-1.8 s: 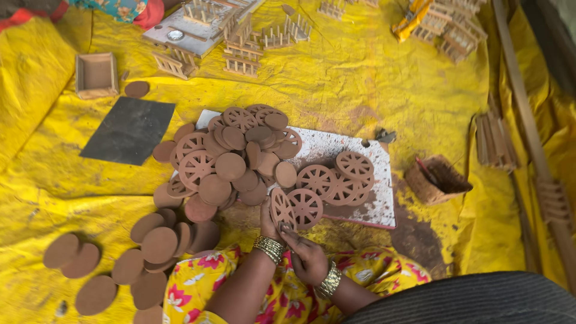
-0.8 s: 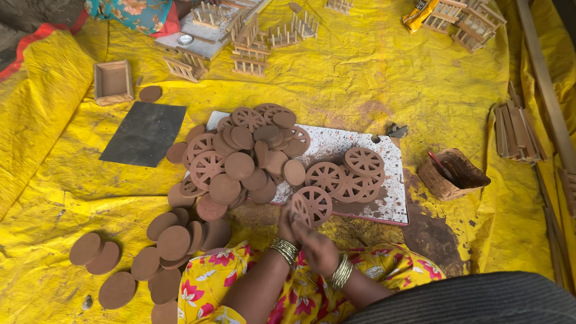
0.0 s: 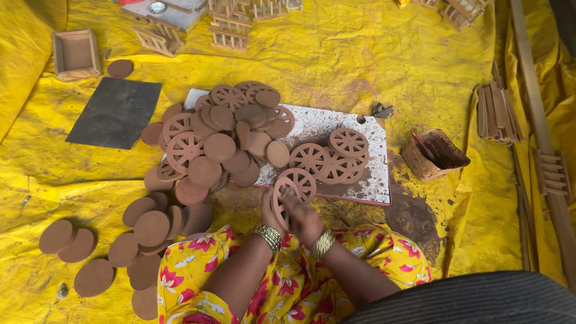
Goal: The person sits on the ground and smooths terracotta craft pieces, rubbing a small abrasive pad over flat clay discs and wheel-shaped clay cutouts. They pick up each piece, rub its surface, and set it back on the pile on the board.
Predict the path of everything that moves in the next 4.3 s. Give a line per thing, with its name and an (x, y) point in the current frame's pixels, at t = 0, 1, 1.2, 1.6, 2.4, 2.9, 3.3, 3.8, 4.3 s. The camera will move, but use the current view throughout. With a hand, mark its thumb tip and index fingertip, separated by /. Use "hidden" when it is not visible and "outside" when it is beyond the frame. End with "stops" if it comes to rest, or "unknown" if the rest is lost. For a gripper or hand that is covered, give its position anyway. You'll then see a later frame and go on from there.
spoked terracotta wheel: (285, 202) (278, 196) (281, 201) (279, 201) (295, 206) (331, 264) (317, 280) (301, 267) (292, 171)
small grey sandpaper piece: hidden (279, 212) (285, 216) (297, 225) (318, 241) (341, 266) (332, 283) (314, 264) (327, 174)
left hand: (268, 187)/(284, 183) (261, 182)/(277, 179) (266, 183)/(282, 182) (270, 184)/(277, 174) (288, 187)/(264, 182) (294, 250)/(310, 244) (300, 276)/(327, 276) (297, 266)/(315, 240) (287, 161)/(294, 152)
right hand: (295, 213)/(283, 193) (289, 232)/(275, 211) (291, 212)/(283, 191) (285, 223)/(283, 200) (330, 246)/(329, 225) (353, 264)/(350, 241) (342, 278)/(340, 248) (323, 257)/(315, 227) (337, 176)/(347, 153)

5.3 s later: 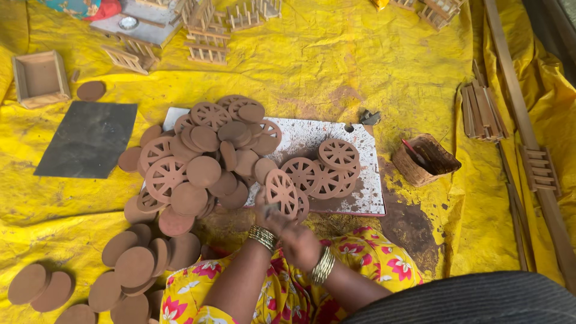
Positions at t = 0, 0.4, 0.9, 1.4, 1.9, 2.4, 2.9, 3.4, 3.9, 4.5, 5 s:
spoked terracotta wheel: (281, 193) (284, 194) (280, 192) (294, 204) (286, 197) (272, 190) (287, 200) (289, 205) (281, 191) (278, 192) (269, 190)
small grey sandpaper piece: (273, 216) (285, 196) (283, 217) (282, 215) (281, 212) (287, 207) (285, 207) (283, 206) (280, 205) (280, 199) (273, 209)
left hand: (264, 183)/(288, 178) (264, 187)/(283, 180) (261, 187)/(282, 181) (278, 192)/(294, 184) (261, 188)/(278, 188) (252, 185)/(270, 177) (272, 191)/(286, 185) (279, 194)/(293, 190) (264, 184)/(281, 186) (260, 187)/(276, 182) (253, 183)/(273, 178)
right hand: (291, 238)/(269, 219) (299, 205)/(292, 190) (296, 229)/(276, 213) (303, 201)/(299, 180) (290, 234)/(272, 210) (296, 226)/(285, 201) (300, 205)/(297, 182) (297, 210)/(293, 184) (293, 229)/(276, 204) (287, 222)/(276, 198) (285, 232)/(269, 210)

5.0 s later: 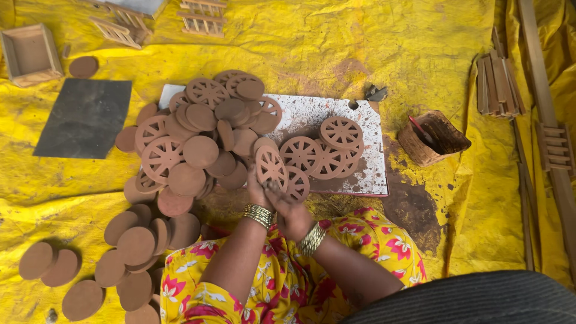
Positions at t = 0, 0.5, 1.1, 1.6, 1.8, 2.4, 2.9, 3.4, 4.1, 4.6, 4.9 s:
spoked terracotta wheel: (271, 170) (267, 170) (274, 162) (281, 171) (286, 174) (293, 173) (293, 176) (306, 184) (306, 183) (303, 186) (307, 189)
small grey sandpaper piece: (274, 190) (293, 177) (312, 164) (307, 167) (306, 169) (300, 173) (292, 179) hidden hidden (309, 170) (305, 173)
left hand: (254, 163)/(275, 158) (264, 165)/(258, 160) (263, 167)/(261, 158) (269, 166)/(274, 161) (280, 170)/(281, 159) (294, 185)/(299, 162) (302, 180)/(301, 173) (300, 195)/(305, 176) (301, 196)/(301, 191) (306, 201)/(306, 191) (304, 202)/(299, 199)
right hand: (286, 212)/(269, 191) (279, 208)/(271, 184) (314, 164)/(312, 153) (287, 185)/(285, 163) (288, 182)/(288, 163) (304, 168)/(309, 150) (288, 181)/(288, 170) (317, 158)/(307, 156) (315, 157)/(306, 154) (306, 165)/(303, 154) (319, 156)/(316, 149)

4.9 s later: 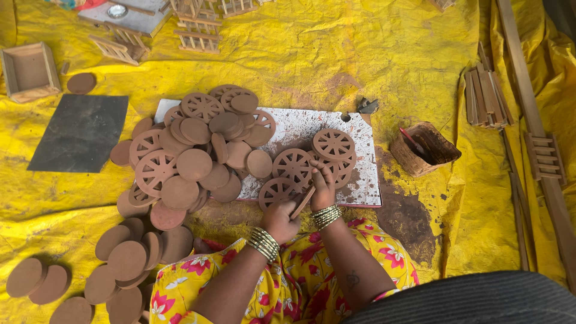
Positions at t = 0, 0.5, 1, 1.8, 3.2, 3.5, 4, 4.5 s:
spoked terracotta wheel: (302, 202) (293, 199) (300, 198) (307, 155) stops
small grey sandpaper piece: (299, 187) (291, 193) (319, 168) (313, 174) (304, 175) (290, 192) (259, 231) hidden
spoked terracotta wheel: (157, 173) (157, 173) (157, 173) (157, 173) (196, 166) (285, 191) (263, 177) (276, 181)
left hand: (299, 215)/(294, 212) (300, 212)/(297, 204) (289, 195)/(291, 184) (358, 256)/(354, 228) (190, 174)/(184, 167) (262, 189)/(278, 187) (244, 177)/(254, 167) (263, 187)/(274, 172)
right hand: (314, 170)/(310, 162) (283, 196)/(285, 178) (310, 166)/(312, 160) (314, 171)/(315, 161) (305, 163)/(300, 156) (299, 178)/(294, 163) (252, 243)/(249, 203) (282, 187)/(295, 161)

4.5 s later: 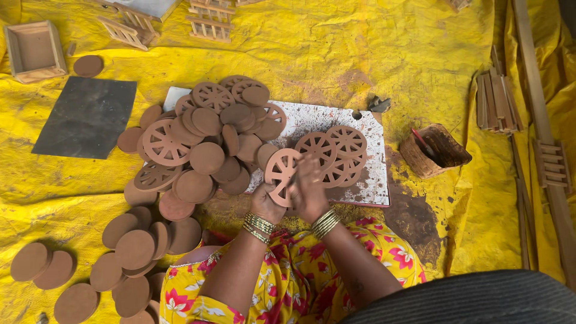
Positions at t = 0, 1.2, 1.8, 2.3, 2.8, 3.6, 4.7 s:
small grey sandpaper piece: hidden (272, 188) (286, 204) (297, 177) (280, 205) (272, 200) (336, 165)
spoked terracotta wheel: (284, 177) (276, 168) (279, 174) (290, 185) (266, 169) (280, 175) (300, 191)
left hand: (272, 183)/(282, 168) (261, 168)/(268, 163) (260, 167)/(273, 161) (285, 191)/(292, 173) (257, 178)/(260, 160) (256, 162)/(274, 165) (281, 176)/(295, 174)
right hand: (290, 184)/(304, 158) (274, 206)/(279, 177) (286, 204)/(274, 188) (301, 187)/(301, 163) (290, 216)/(278, 194) (285, 210)/(268, 189) (331, 167)/(330, 164)

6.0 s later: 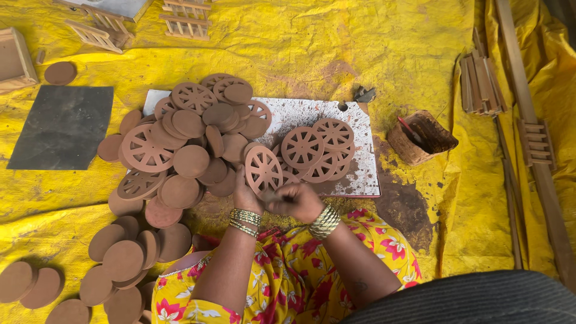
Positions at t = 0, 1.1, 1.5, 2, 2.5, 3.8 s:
small grey sandpaper piece: (272, 196) (279, 184) (309, 162) (301, 164) (309, 162) (274, 201)
spoked terracotta wheel: (264, 172) (270, 175) (276, 181) (277, 180) (286, 186) (258, 174)
left hand: (238, 167)/(255, 160) (261, 165)/(276, 165) (257, 170)/(275, 164) (255, 171)/(274, 166) (267, 175)/(286, 172) (243, 170)/(253, 163)
right hand: (279, 206)/(275, 202) (282, 190)/(279, 188) (307, 165)/(311, 163) (303, 168)/(304, 168) (312, 163)/(316, 160) (283, 214)/(269, 194)

